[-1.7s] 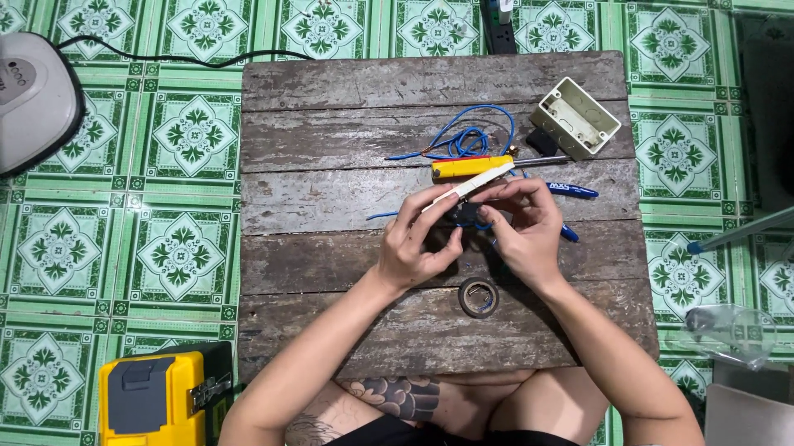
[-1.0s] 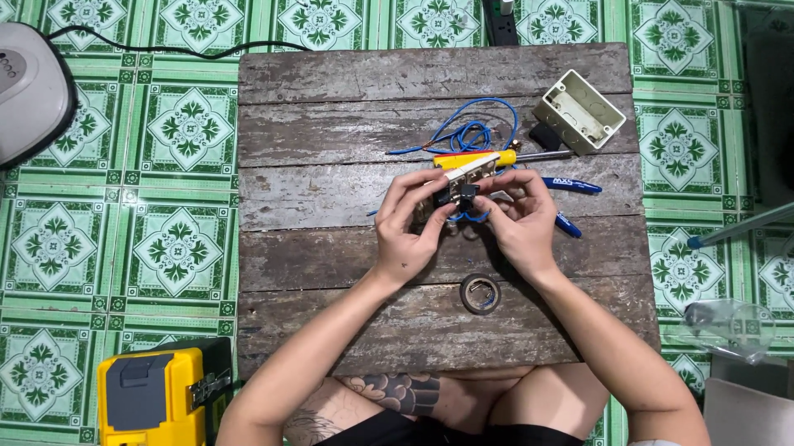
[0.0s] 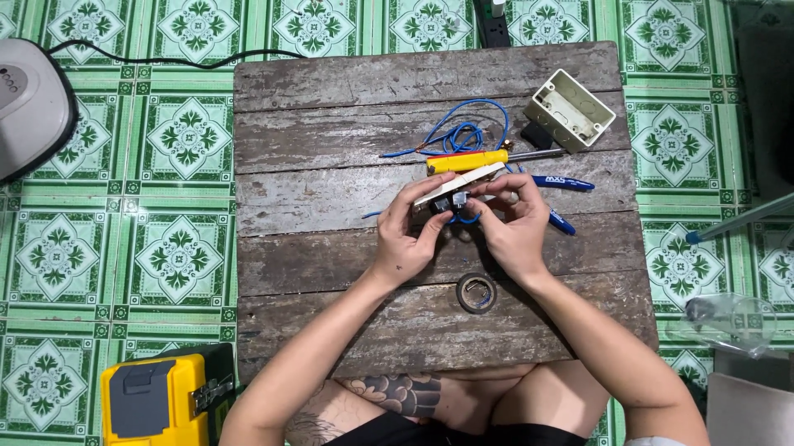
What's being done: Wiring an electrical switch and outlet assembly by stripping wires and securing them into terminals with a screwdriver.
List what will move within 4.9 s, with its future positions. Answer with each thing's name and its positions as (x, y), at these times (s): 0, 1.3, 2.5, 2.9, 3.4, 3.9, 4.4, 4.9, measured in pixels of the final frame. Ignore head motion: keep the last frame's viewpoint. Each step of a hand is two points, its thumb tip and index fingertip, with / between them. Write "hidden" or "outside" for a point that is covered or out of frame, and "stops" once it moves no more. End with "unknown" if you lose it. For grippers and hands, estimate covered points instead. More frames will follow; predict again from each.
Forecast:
left hand: (456, 208)/(445, 179) (460, 211)/(449, 195) (454, 209)/(441, 185) (444, 203)/(441, 175) (441, 198)/(440, 171) (438, 195)/(441, 171) (440, 192)/(437, 157) (439, 193)/(435, 159)
right hand: (466, 198)/(490, 187) (471, 197)/(503, 197) (463, 205)/(472, 195) (460, 198)/(483, 162) (462, 191)/(475, 181) (460, 199)/(467, 182) (452, 202)/(459, 189) (456, 205)/(468, 209)

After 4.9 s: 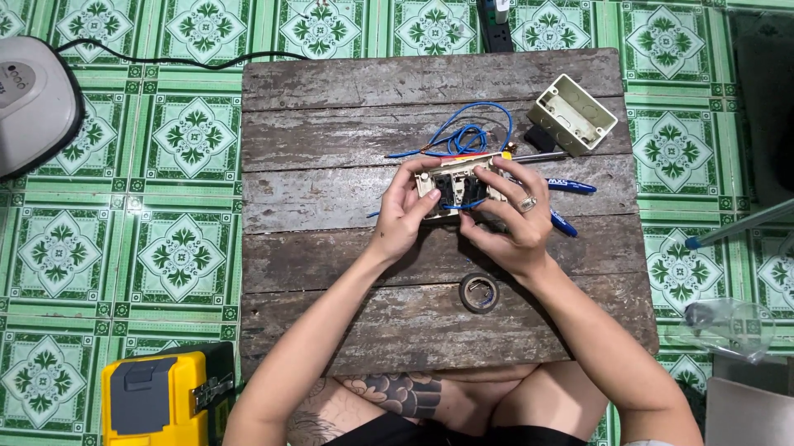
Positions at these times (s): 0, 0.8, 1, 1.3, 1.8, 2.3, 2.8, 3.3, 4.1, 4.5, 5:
white switch and outlet plate: (460, 187) (446, 228) stops
blue-handled wire cutters: (557, 198) (557, 198) (557, 198) (557, 198) (557, 198) (557, 198) (557, 198) (557, 198) (557, 198) (537, 185) (558, 225)
yellow and red screwdriver: (506, 156) (506, 156) (506, 156) (506, 156) (506, 156) (506, 156) (506, 156) (506, 156) (506, 156) (506, 156) (515, 106)
short blue wire piece: (373, 214) (373, 214) (373, 214) (385, 194) (411, 190) stops
short blue wire piece: (408, 154) (408, 154) (408, 154) (408, 154) (408, 154) (408, 154) (408, 154) (411, 164) (462, 182) stops
left hand: (443, 192)/(439, 159) (401, 191)/(404, 179) (376, 213)/(372, 199) (367, 194)/(368, 193) (391, 191)/(391, 190) (378, 190)/(380, 186) (371, 185)/(373, 184) (385, 185)/(382, 169) (375, 172)/(383, 162) (432, 168)/(423, 149) (434, 162)/(430, 144)
right hand: (460, 204)/(472, 208) (456, 249)/(460, 217) (487, 215)/(475, 197) (502, 197)/(484, 191) (559, 168)/(530, 177) (486, 147)/(476, 124) (438, 147)/(440, 138) (448, 168)/(446, 169) (583, 177)/(579, 166) (522, 203)/(532, 169) (550, 247)/(568, 203)

